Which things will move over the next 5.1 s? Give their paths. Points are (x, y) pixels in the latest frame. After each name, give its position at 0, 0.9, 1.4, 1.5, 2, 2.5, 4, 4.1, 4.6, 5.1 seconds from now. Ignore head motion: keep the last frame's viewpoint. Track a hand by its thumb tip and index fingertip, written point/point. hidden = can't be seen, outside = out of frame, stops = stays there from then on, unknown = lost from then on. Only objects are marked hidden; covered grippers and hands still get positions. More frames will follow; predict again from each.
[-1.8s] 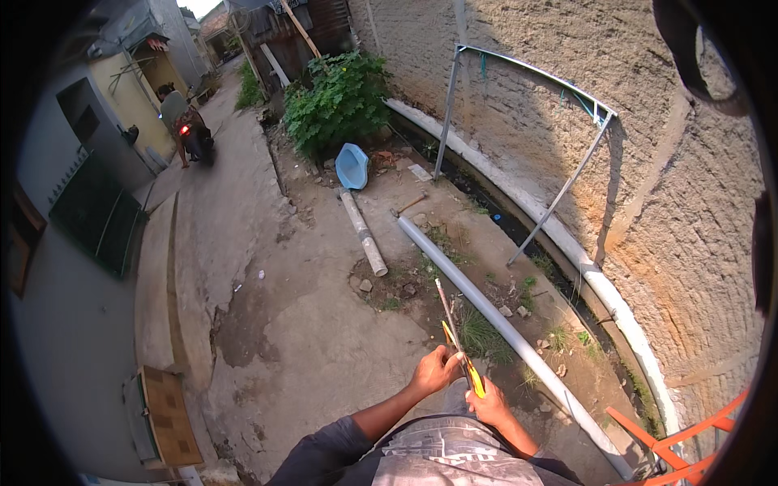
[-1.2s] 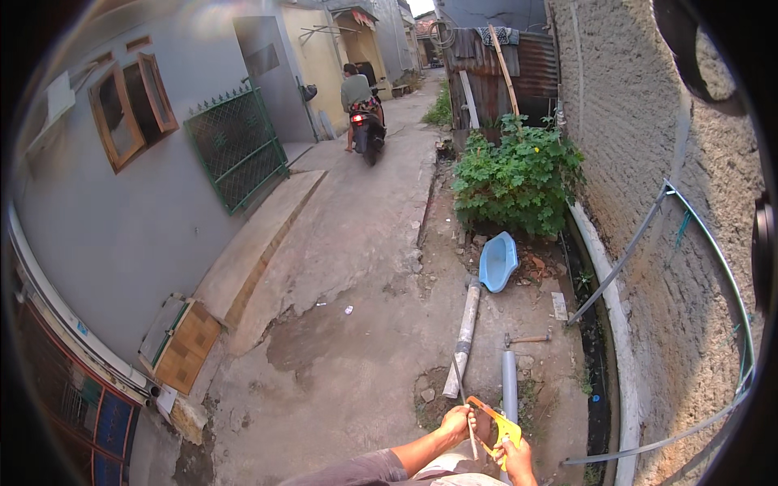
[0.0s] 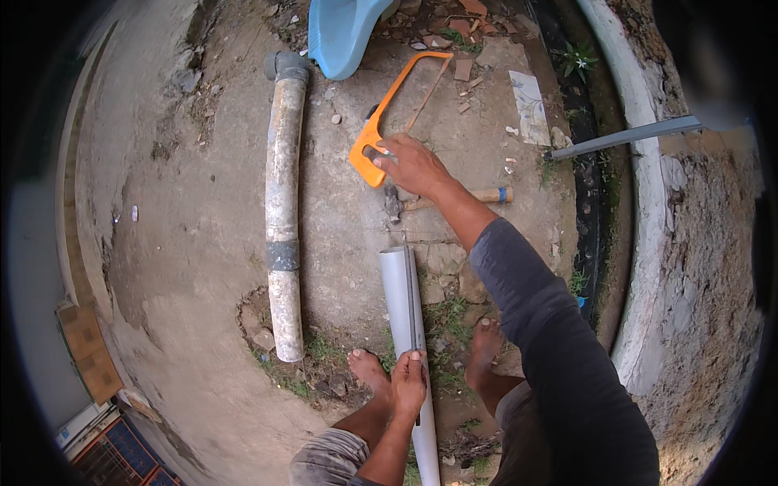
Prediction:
orange hacksaw: (395, 109) (416, 127) stops
thin metal rod: (412, 322) (446, 256) (446, 259) (450, 257) (448, 260) stops
wooden-handled hammer: (440, 200) (538, 237) (524, 180) (499, 206) (497, 213) (547, 193) (529, 198) (547, 194) (515, 203) (499, 222)
left hand: (415, 354)/(426, 357) (447, 273)/(446, 283) (447, 277)/(447, 290) (451, 275)/(453, 288) (446, 275)/(448, 290) (440, 269)/(444, 290) (444, 272)/(450, 287) (442, 275)/(448, 289) (443, 272)/(447, 289) (439, 264)/(441, 283)
right hand: (383, 159)/(390, 141) (530, 259)/(529, 254) (522, 208)/(530, 184) (510, 222)/(514, 203) (509, 225)/(513, 206) (530, 205)/(527, 199) (525, 215)/(527, 212) (538, 207)/(540, 201) (516, 219)/(522, 217) (499, 218)/(498, 229)

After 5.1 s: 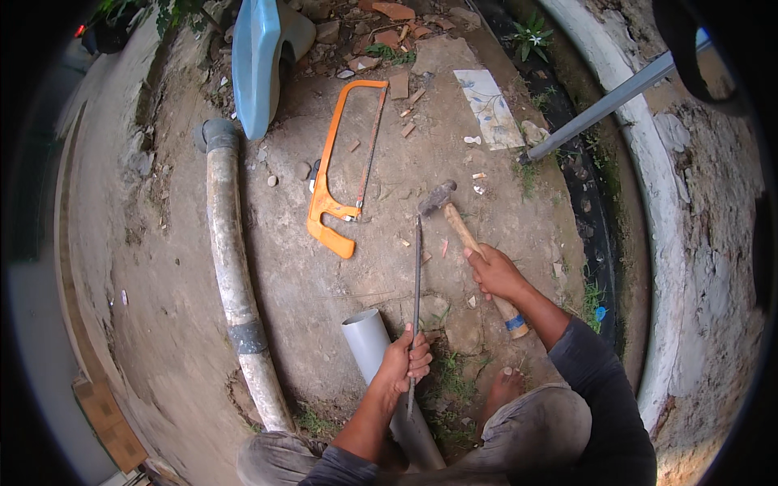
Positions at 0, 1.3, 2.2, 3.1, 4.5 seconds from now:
thin metal rod: (416, 316) (426, 316) (504, 364) (503, 351) (461, 374)
wooden-handled hammer: (473, 250) (480, 270) (598, 383) (615, 346) (551, 337)
left hand: (408, 319)/(414, 341) (426, 331)/(429, 343) (498, 365)/(489, 380) (497, 352)/(497, 364) (454, 378)/(448, 396)
right hand: (468, 247)/(471, 261) (478, 290)/(483, 291) (587, 392)/(596, 384) (601, 354)/(604, 347) (547, 347)/(541, 353)

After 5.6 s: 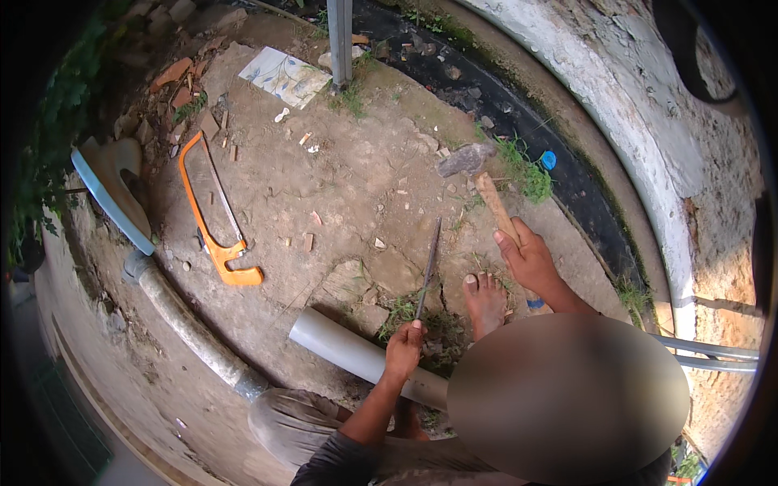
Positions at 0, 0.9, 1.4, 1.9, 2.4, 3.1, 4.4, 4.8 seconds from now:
orange hacksaw: (213, 210) (213, 210) (222, 201) (226, 257) (212, 308) (459, 221) (314, 230) (327, 230)
thin metal rod: (421, 306) (195, 376) (204, 395) (218, 362) (212, 353) (255, 217) (270, 205) (272, 203)
wooden-handled hammer: (501, 216) (480, 251) stops
left hand: (418, 324)/(423, 335) (178, 369)/(201, 367) (177, 418)/(193, 417) (189, 390)/(200, 384) (182, 381)/(186, 372) (185, 224)/(218, 219) (220, 186)/(235, 190) (219, 188)/(238, 190)
right hand: (497, 241)/(504, 235) (426, 269)/(420, 247) (252, 265)/(245, 247) (303, 295)/(299, 278) (275, 332)/(268, 297) (535, 289)/(525, 264) (392, 273)/(392, 252) (410, 277)/(412, 258)

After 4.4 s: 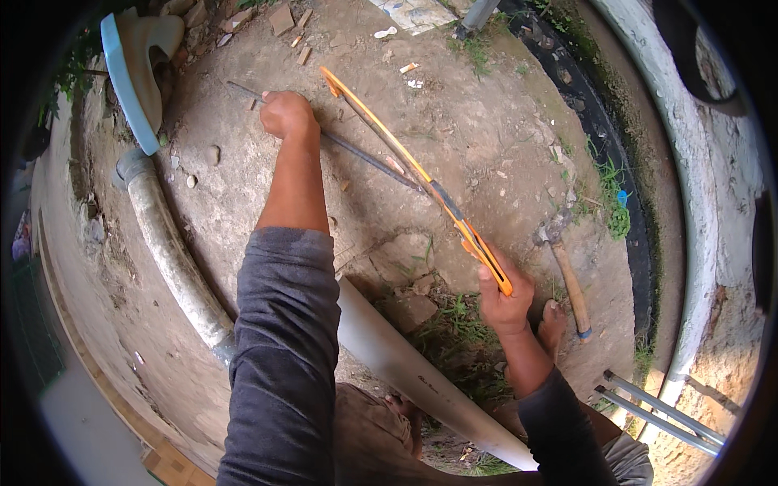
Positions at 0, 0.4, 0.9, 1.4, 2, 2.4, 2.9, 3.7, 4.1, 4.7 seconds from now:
orange hacksaw: (416, 177) (434, 184) (463, 124) stops
thin metal rod: (327, 135) (334, 131) (326, 132) (254, 168) (251, 215) (309, 127) (320, 129) (322, 131) stops
wooden-handled hammer: (568, 276) (568, 276) (569, 273) (521, 255) (476, 235) (470, 238) (450, 230) (470, 250) (469, 245) (454, 224)
left hand: (275, 92)/(290, 104) (276, 91)/(296, 103) (247, 97)/(274, 108) (162, 166)/(234, 165) (178, 224)/(227, 225) (240, 96)/(264, 103) (255, 99)/(275, 108) (258, 99)/(272, 108) (260, 97)/(272, 105) (254, 100)/(267, 108)
right hand: (480, 266)/(487, 241) (500, 278)/(502, 255) (570, 266)/(584, 262) (523, 256)/(518, 260) (477, 245)/(487, 224) (464, 241)/(480, 216) (470, 245)/(480, 223) (463, 255)/(473, 247) (463, 253)/(475, 243) (461, 241)/(477, 232)

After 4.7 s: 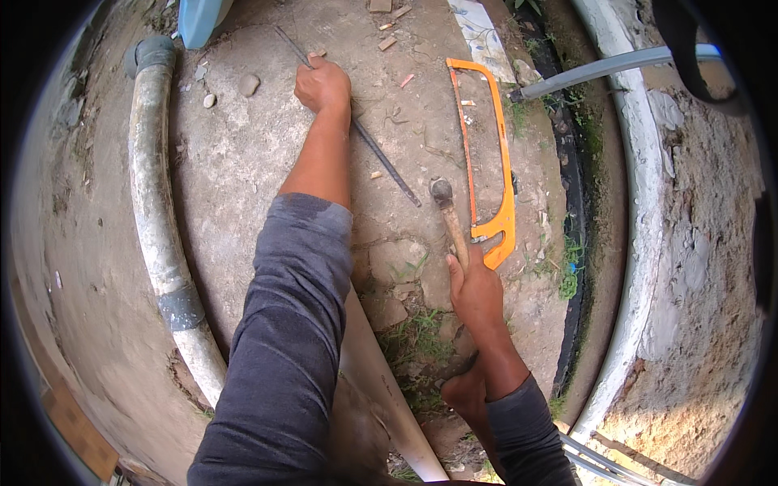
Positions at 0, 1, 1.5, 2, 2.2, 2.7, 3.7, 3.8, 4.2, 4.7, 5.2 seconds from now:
thin metal rod: (350, 117) (355, 116) (348, 118) (316, 131) (320, 133) (325, 129) (318, 186) (321, 179) (317, 183) (405, 258) (493, 265)
wooden-handled hammer: (459, 245) (466, 292) (446, 323) (603, 296) (485, 278) (589, 293) (459, 336) (460, 334) (615, 386) (532, 396) (494, 400)
left hand: (310, 51)/(311, 66) (313, 51)/(320, 67) (289, 59)/(309, 60) (241, 78)/(275, 91) (241, 91)/(273, 104) (244, 93)/(277, 101) (255, 195)/(243, 184) (270, 192)/(262, 173) (271, 196)/(267, 190) (334, 285)/(313, 312) (474, 295)/(452, 291)
right hand: (453, 261)/(466, 257) (449, 289)/(457, 291) (433, 318)/(435, 324) (595, 308)/(588, 262) (495, 296)/(497, 277) (597, 292)/(588, 267) (453, 323)/(456, 324) (451, 325)/(457, 324) (604, 389)/(614, 380) (519, 389)/(515, 391) (465, 352)/(470, 344)

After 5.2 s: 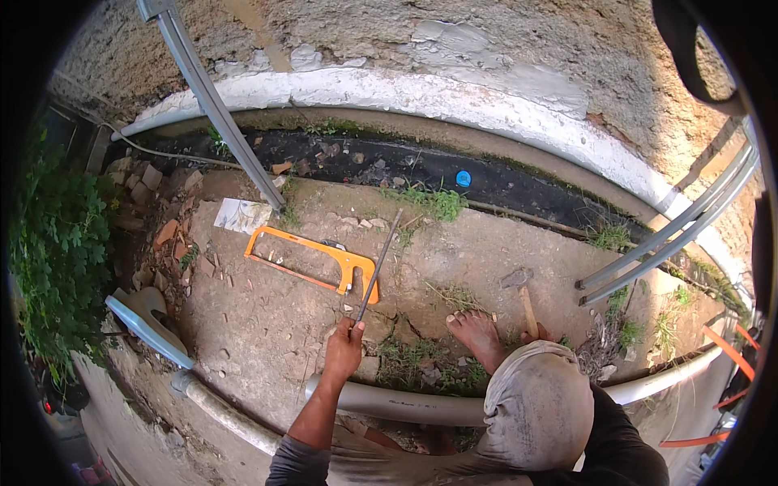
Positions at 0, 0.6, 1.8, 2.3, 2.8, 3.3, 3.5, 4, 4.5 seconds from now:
thin metal rod: (370, 289) (411, 289) (439, 307) (442, 306) (444, 306) (438, 313) (438, 317) (457, 313) (444, 312)
wooden-handled hammer: (530, 318) (497, 247) (499, 250) (594, 167) (509, 228) (509, 264) (514, 285) (535, 243) (535, 243)
left hand: (358, 324)/(354, 334) (413, 312)/(417, 321) (440, 325)/(440, 340) (434, 324)/(438, 344) (441, 328)/(437, 341) (430, 333)/(435, 355) (427, 346)/(430, 371) (439, 358)/(458, 378) (438, 350)/(443, 349)
right hand: (459, 325)/(456, 317) (496, 274)/(499, 253) (499, 269)/(507, 269) (569, 189)/(558, 188) (505, 251)/(513, 245) (501, 287)/(504, 297) (508, 298)/(514, 299) (465, 256)/(457, 263) (452, 262)/(441, 260)

